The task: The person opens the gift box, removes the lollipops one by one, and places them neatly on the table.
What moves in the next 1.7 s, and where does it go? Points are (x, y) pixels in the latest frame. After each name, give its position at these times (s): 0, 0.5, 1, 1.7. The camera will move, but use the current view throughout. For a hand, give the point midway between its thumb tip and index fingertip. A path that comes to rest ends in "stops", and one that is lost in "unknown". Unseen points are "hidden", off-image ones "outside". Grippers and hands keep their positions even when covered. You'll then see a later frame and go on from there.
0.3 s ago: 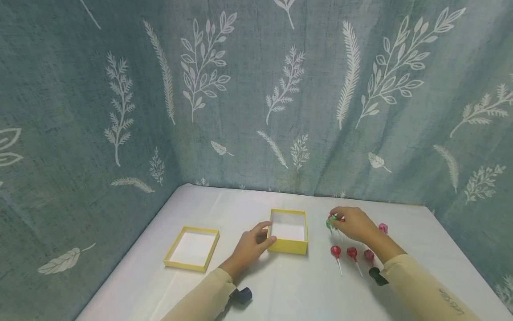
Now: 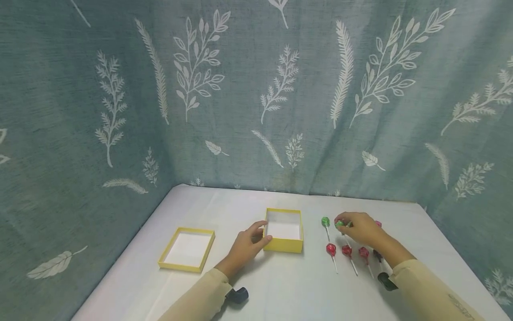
green lollipop: (341, 226) (365, 234) (384, 243) (390, 254)
right hand: (329, 223) (354, 233) (372, 240) (377, 250)

